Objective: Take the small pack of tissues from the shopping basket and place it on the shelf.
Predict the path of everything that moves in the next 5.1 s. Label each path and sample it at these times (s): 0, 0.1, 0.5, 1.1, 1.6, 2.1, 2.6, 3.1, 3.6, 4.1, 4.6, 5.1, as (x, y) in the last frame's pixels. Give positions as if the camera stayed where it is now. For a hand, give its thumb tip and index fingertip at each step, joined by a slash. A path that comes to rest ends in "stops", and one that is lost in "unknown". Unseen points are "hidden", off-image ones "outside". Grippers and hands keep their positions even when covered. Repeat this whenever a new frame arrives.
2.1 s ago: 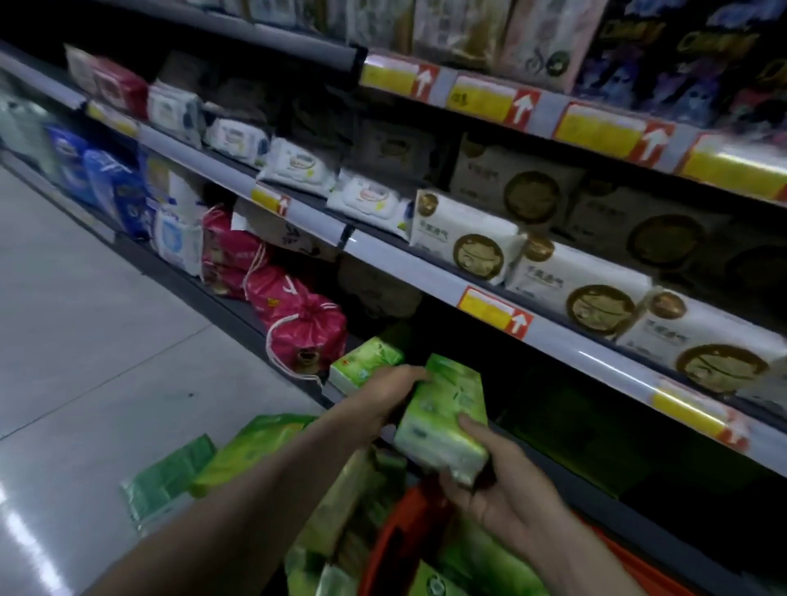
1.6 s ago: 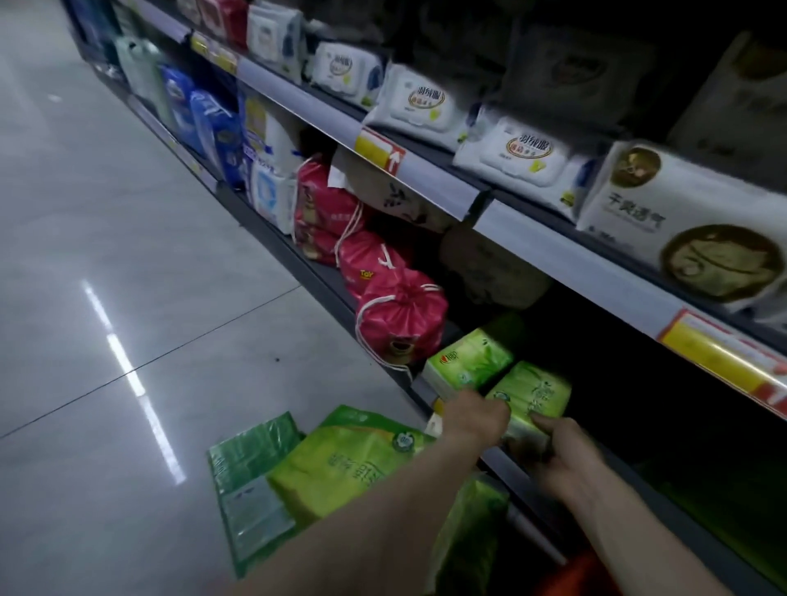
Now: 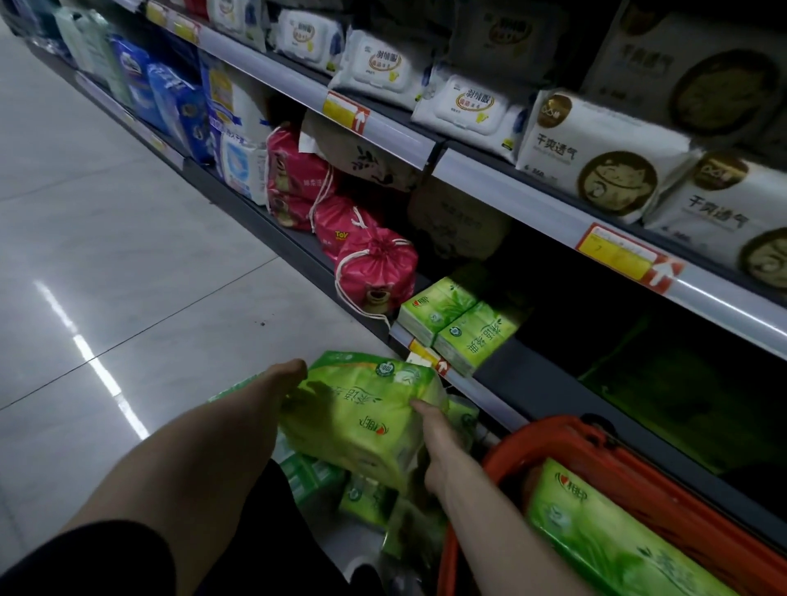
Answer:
large soft green tissue bag: hidden hidden (365, 409) (416, 344) outside outside outside outside outside outside outside outside

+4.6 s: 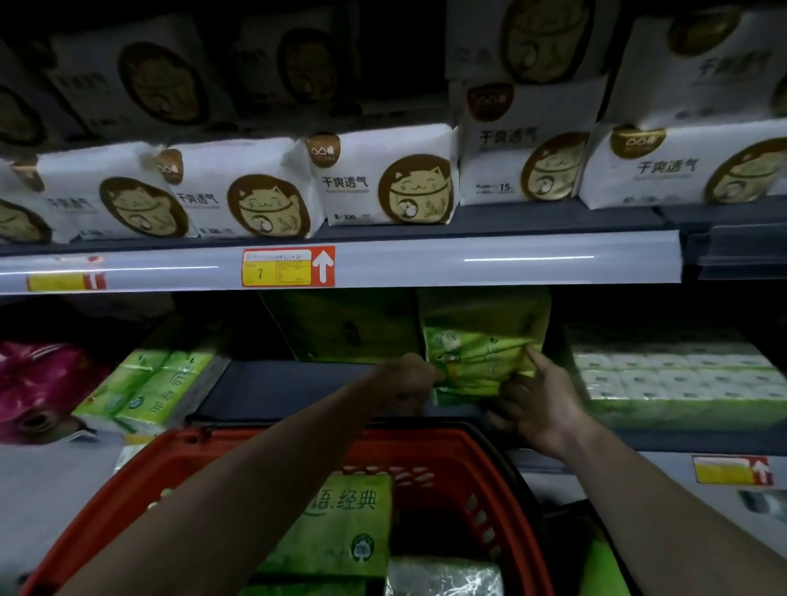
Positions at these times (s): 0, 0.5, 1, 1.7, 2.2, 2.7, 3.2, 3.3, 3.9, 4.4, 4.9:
large soft green tissue bag: (483, 344) (476, 329) stops
slim green tissue pack: (271, 595) (271, 595) (271, 595) (271, 595) (271, 595) outside (287, 587) (282, 544) (82, 441) (145, 404) (138, 380)
left hand: (438, 376)/(425, 389) (424, 344)/(425, 355) (435, 348)/(433, 348) (329, 405)/(344, 400) outside/(216, 549) outside/(193, 574) outside/(16, 516) outside outside (56, 409)/(96, 415) (1, 407)/(31, 400)
right hand: (523, 351)/(502, 374) (497, 347)/(477, 359) (478, 365)/(472, 368) (369, 406)/(370, 399) outside/(261, 574) outside/(259, 555) outside/(264, 548) outside/(255, 538) outside/(7, 471) (47, 429)/(39, 450) (77, 405)/(106, 408)

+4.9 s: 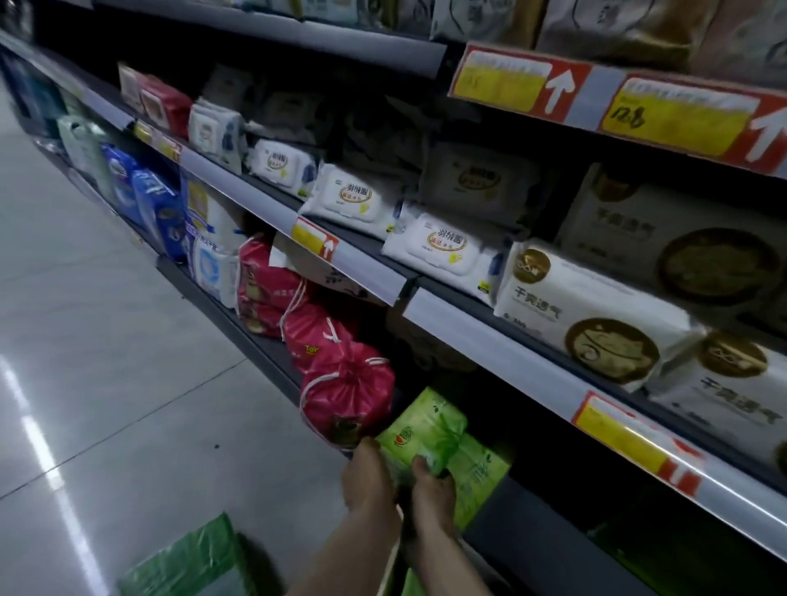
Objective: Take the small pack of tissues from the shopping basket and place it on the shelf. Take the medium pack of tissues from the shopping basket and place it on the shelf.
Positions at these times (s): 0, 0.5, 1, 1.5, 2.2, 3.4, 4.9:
left hand: (387, 438)/(400, 440) (394, 441)/(403, 445) (410, 440)/(420, 443) outside outside unknown
right hand: (410, 456)/(417, 467) (415, 441)/(425, 452) (435, 457)/(432, 479) outside outside unknown

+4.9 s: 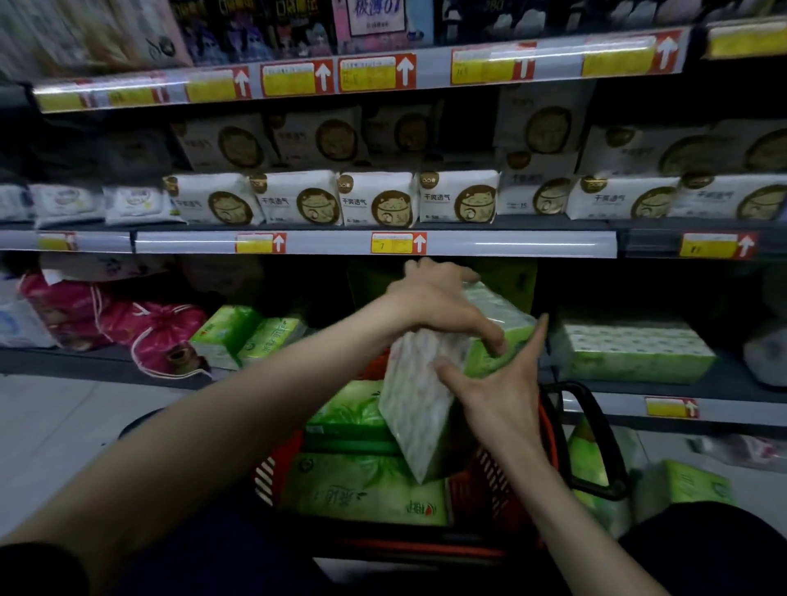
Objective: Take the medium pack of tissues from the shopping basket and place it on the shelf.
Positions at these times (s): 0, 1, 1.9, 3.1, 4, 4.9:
green and white tissue multipack: (449, 375) (561, 360) (634, 345) (635, 335) stops
slim green tissue pack: (348, 409) (348, 409) (348, 409) (348, 409) (370, 404) (372, 387)
left hand: (508, 344)/(482, 272) (520, 326)/(526, 345) (603, 297)/(586, 311) (530, 312)/(523, 301) (314, 410)/(309, 399) (306, 370)/(307, 373)
right hand: (428, 361)/(538, 307) (644, 338)/(618, 355) (665, 319)/(687, 352) (579, 302)/(572, 313) (411, 405)/(433, 390) (430, 374)/(446, 369)

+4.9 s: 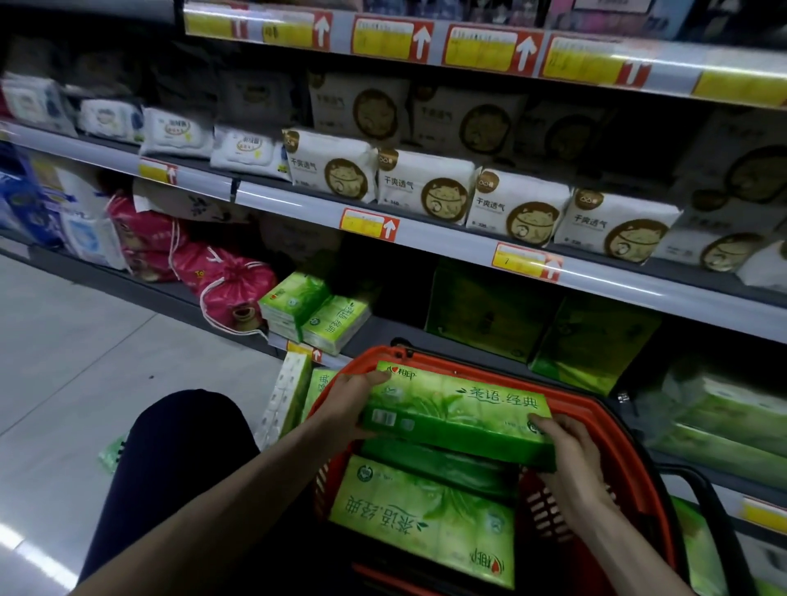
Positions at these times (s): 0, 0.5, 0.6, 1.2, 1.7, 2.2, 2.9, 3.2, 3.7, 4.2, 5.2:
slim green tissue pack: (457, 412) (397, 315) (377, 307) (343, 303) (332, 310) (336, 309) stops
green and white tissue multipack: (113, 455) (113, 455) (113, 455) (113, 455) (113, 455) (113, 455) (113, 455) (113, 455) (113, 455) (159, 450) hidden
left hand: (394, 376)/(389, 377) (321, 285)/(337, 296) (312, 270)/(321, 283) (310, 292)/(317, 302) (268, 302)/(292, 309) (257, 302)/(290, 307) (214, 305)/(246, 300) (207, 282)/(229, 272) (105, 480)/(115, 478) (132, 476)/(163, 484) unknown
right hand: (530, 417)/(543, 414) (451, 313)/(459, 317) (425, 312)/(432, 315) (316, 300)/(316, 305) (309, 312)/(329, 308) (326, 313)/(335, 318) (320, 330)/(320, 340) (276, 338)/(272, 343) (209, 406)/(205, 413) (164, 447)/(182, 457) (180, 310)/(168, 317)

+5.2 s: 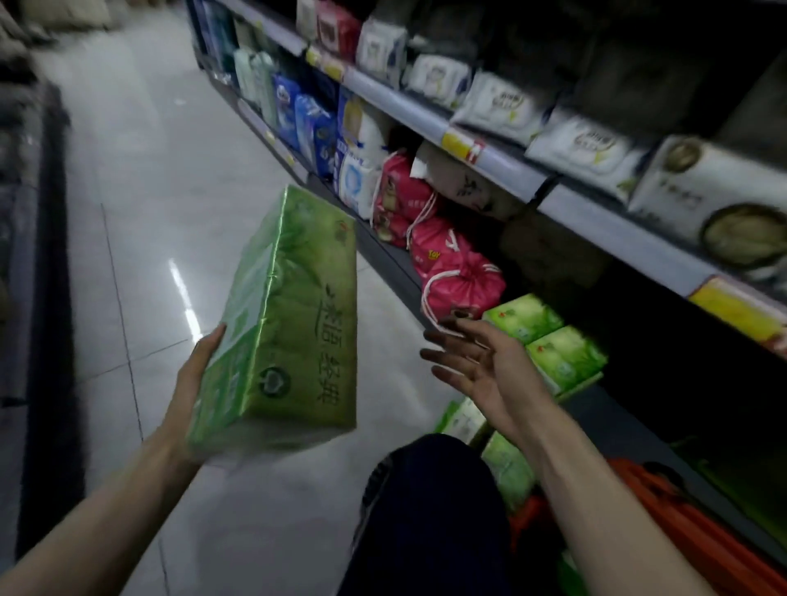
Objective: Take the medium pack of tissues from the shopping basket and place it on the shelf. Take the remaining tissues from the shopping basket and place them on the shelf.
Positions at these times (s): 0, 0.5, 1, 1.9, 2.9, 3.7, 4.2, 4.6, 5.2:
right hand: (458, 324)/(439, 323) outside unknown

